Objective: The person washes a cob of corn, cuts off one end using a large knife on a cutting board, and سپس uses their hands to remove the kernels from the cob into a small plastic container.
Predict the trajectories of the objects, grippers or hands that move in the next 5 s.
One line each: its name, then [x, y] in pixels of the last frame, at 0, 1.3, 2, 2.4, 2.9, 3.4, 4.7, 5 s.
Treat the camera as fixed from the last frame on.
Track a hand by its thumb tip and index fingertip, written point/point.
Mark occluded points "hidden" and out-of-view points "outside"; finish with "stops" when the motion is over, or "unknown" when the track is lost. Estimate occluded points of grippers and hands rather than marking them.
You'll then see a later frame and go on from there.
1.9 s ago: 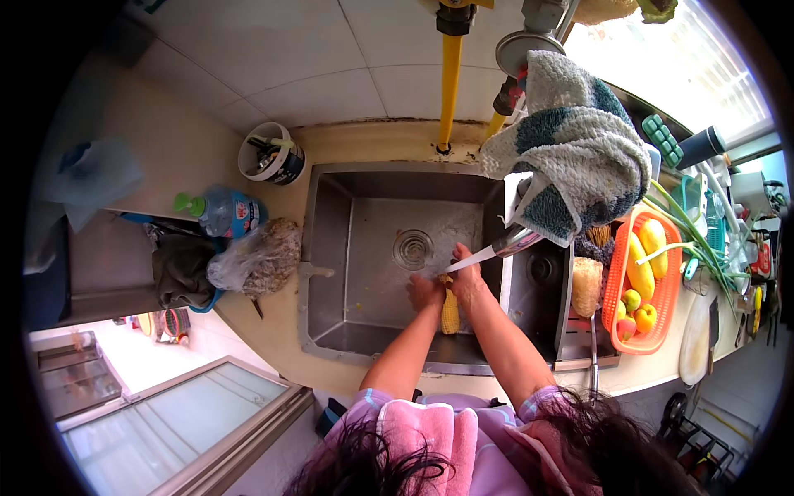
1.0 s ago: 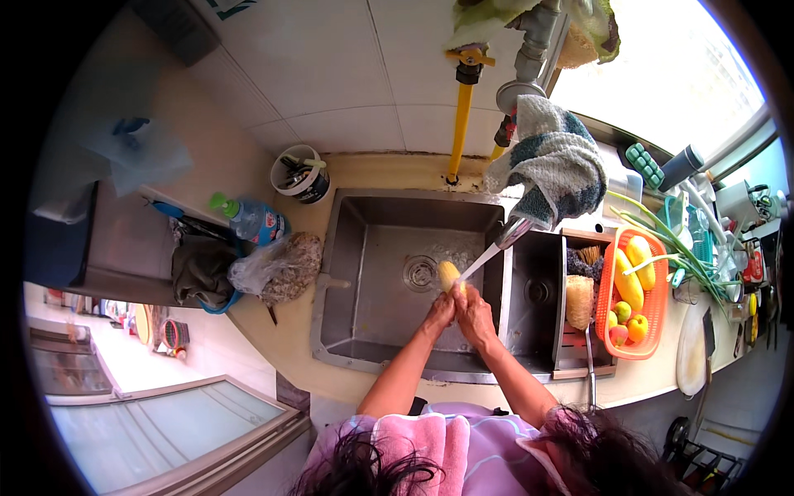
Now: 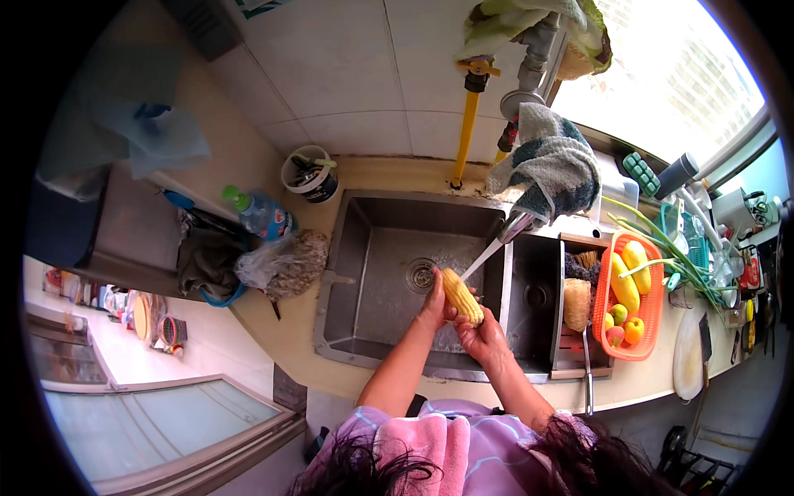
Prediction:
yellow corn cob: [462, 296] [440, 288] [427, 282] [437, 303] [437, 313] [431, 318] [449, 300] [451, 292]
left hand: [437, 268]/[469, 282] [435, 259]/[438, 269] [422, 261]/[422, 264] [426, 276]/[439, 284] [412, 289]/[438, 291] [412, 291]/[434, 289] [436, 285]/[435, 301] [413, 284]/[391, 289]
right hand: [478, 302]/[458, 301] [450, 290]/[444, 302] [425, 289]/[430, 273] [443, 300]/[441, 293] [447, 286]/[452, 293] [432, 293]/[439, 298] [460, 289]/[446, 302] [468, 285]/[448, 294]

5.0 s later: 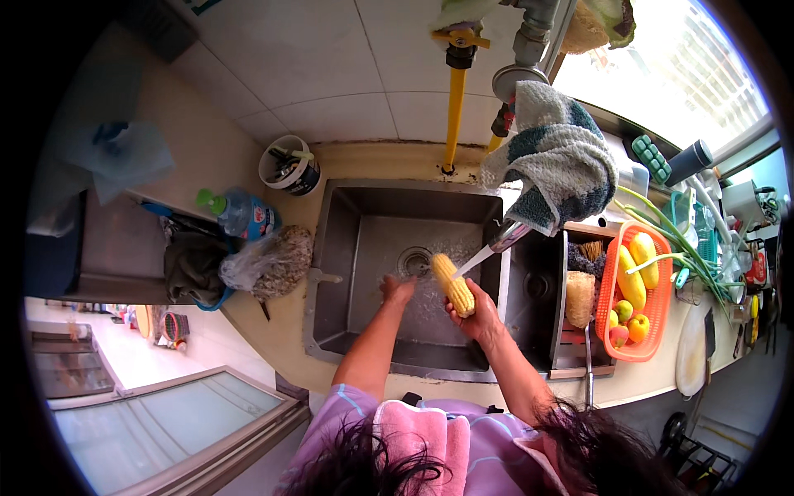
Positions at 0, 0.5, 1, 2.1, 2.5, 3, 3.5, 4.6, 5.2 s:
yellow corn cob: [453, 284] [419, 271] [408, 295] [377, 303] [377, 293] [355, 297] [482, 370] [687, 340] [695, 350]
clear plastic container: [633, 177] [633, 177] [633, 177] [630, 169] [650, 253] [677, 386] [667, 369] [665, 357] [665, 357]
cleaver with wooden handle: [710, 336] [710, 336] [710, 336] [710, 336] [710, 336] [710, 336] [710, 336] [710, 336] [704, 353]
left hand: [414, 272]/[392, 276] [397, 258]/[420, 261] [400, 274]/[406, 282] [386, 295]/[371, 275] [392, 295]/[375, 261] [366, 290]/[342, 262] [476, 347]/[450, 325] [686, 345]/[686, 321] [632, 398]/[651, 371]
right hand: [470, 278]/[449, 286] [447, 256]/[442, 261] [587, 203]/[598, 201] [629, 189]/[635, 175] [647, 265]/[652, 247] [648, 392]/[653, 381] [640, 376]/[636, 372] [691, 375]/[697, 365] [693, 384]/[691, 383]

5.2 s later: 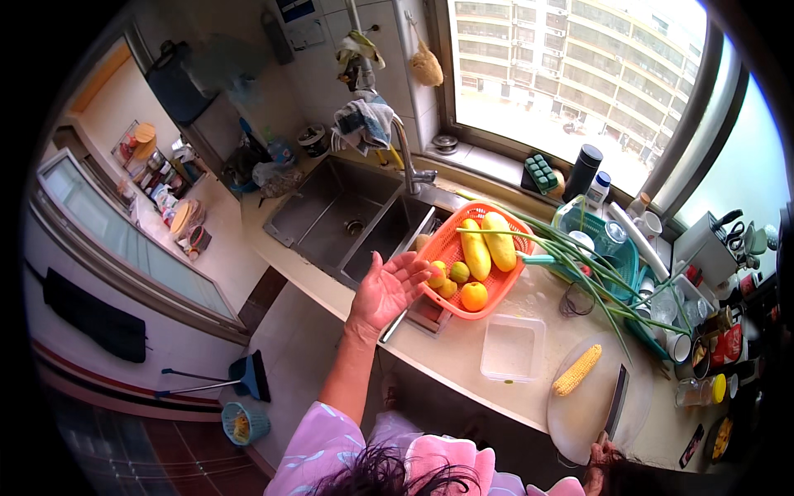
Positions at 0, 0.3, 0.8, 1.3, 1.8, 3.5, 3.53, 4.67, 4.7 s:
cleaver with wooden handle: [615, 405] [565, 377] [369, 231] [350, 210] [356, 197] [421, 267] [444, 278] [586, 420] [586, 420]
chrome faucet lever: [426, 177] [426, 177] [426, 177] [421, 168] [440, 176] [372, 184] [372, 184] hidden hidden
left hand: [374, 251]/[413, 254] [292, 223]/[327, 219] [319, 213]/[342, 223] [359, 206]/[365, 210] [369, 202]/[365, 206] [291, 281]/[288, 269] [298, 285]/[295, 273] [434, 350]/[449, 332] [440, 365]/[455, 348]
right hand: [595, 449]/[594, 449] [544, 436]/[547, 431] [379, 286]/[390, 277] [427, 190]/[432, 171] [453, 200]/[466, 181] [414, 345]/[430, 324] [430, 358]/[450, 339] outside outside

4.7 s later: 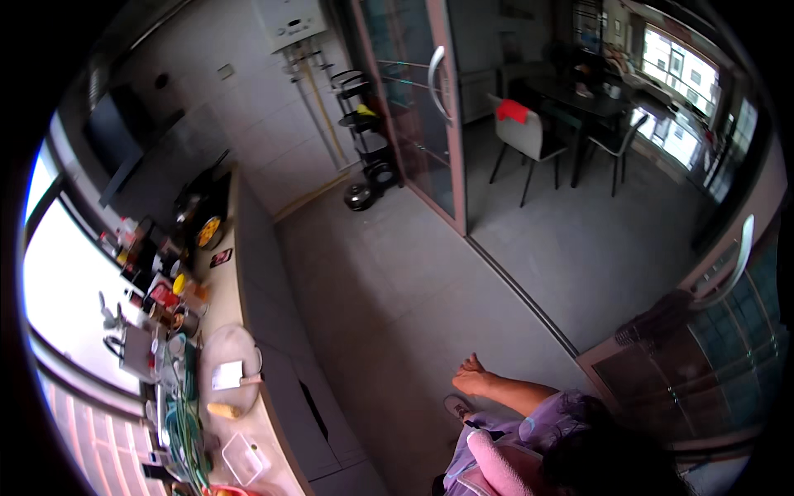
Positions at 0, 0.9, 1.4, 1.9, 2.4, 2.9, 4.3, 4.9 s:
dark brown hand towel: [655, 320] [666, 298] [685, 291] [684, 291] [662, 313] hidden hidden hidden
left hand: [249, 495]/[237, 494] [646, 304]/[650, 305] [674, 291]/[671, 303] [668, 291]/[674, 297] [652, 309]/[645, 309] [428, 342]/[430, 345] [253, 281]/[264, 281] [220, 292]/[233, 292]
right hand: [465, 387]/[466, 381] [666, 292]/[650, 291] [679, 289]/[681, 282] [686, 308]/[672, 292] [646, 334]/[644, 333] [550, 272]/[552, 270] [236, 266]/[227, 250] [237, 259]/[228, 257]

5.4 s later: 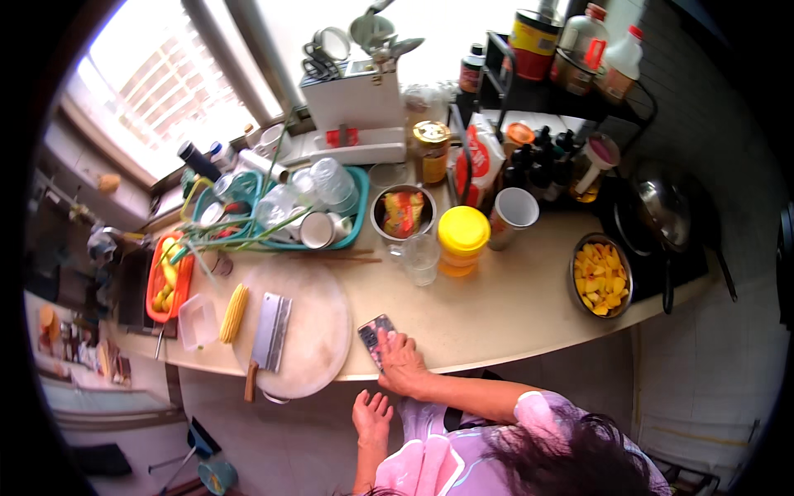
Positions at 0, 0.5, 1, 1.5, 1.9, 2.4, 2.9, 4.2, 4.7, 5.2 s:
phone in pink floral case: [381, 342] [379, 360] stops
steel wok lid with black knob: [663, 211] [663, 211] [668, 203] [659, 191] [679, 182] [663, 204] [663, 210] stops
left hand: [363, 391]/[366, 393] [345, 375]/[352, 382] [445, 365]/[430, 371] [474, 408]/[463, 414] [472, 407]/[466, 413] [480, 419]/[478, 427] [481, 442]/[476, 444] [467, 464]/[462, 465] outside outside
right hand: [384, 373]/[385, 328] [425, 377]/[420, 349] [698, 212]/[700, 193] [689, 188]/[686, 172] [705, 180]/[701, 162] [682, 200]/[679, 183] [695, 238]/[695, 231] [642, 308]/[642, 308] [542, 387]/[549, 387] [407, 402]/[421, 397]

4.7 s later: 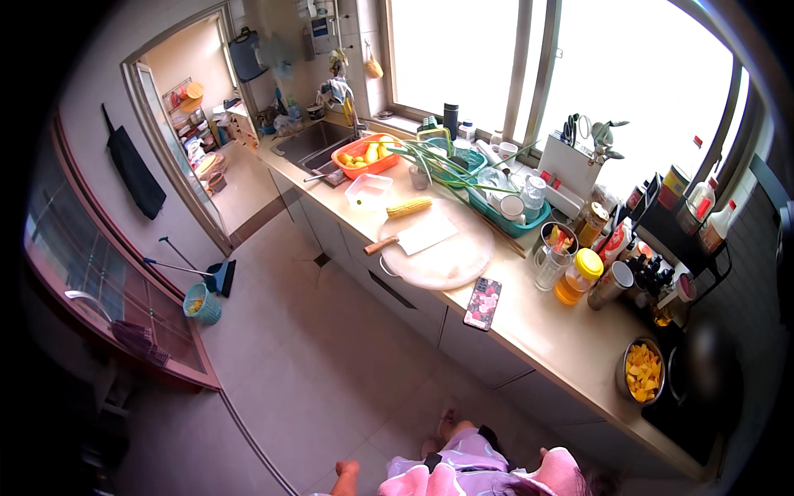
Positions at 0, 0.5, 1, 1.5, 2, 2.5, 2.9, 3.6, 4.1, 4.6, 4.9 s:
yellow corn cob: [409, 207] [409, 207] [409, 207] [409, 207] [409, 207] [409, 207] [425, 214] [423, 217] [423, 217] [423, 215] [429, 223]
left hand: [353, 462]/[346, 465] [319, 436]/[317, 438] [288, 375]/[287, 376] [277, 299]/[276, 300] [387, 237]/[386, 226] [399, 228]/[399, 231] [399, 235]/[396, 237] [333, 115]/[339, 112] [386, 185]/[389, 184] [428, 215]/[423, 220] [378, 120]/[374, 125]
right hand: [540, 449]/[541, 458] [449, 371]/[458, 380] [441, 351]/[447, 363] [387, 349]/[392, 354] [392, 310]/[395, 315] [398, 259]/[402, 259] [412, 226]/[412, 216] [411, 230]/[413, 222] [403, 230]/[419, 223] [404, 227]/[418, 221] [412, 232]/[429, 232]

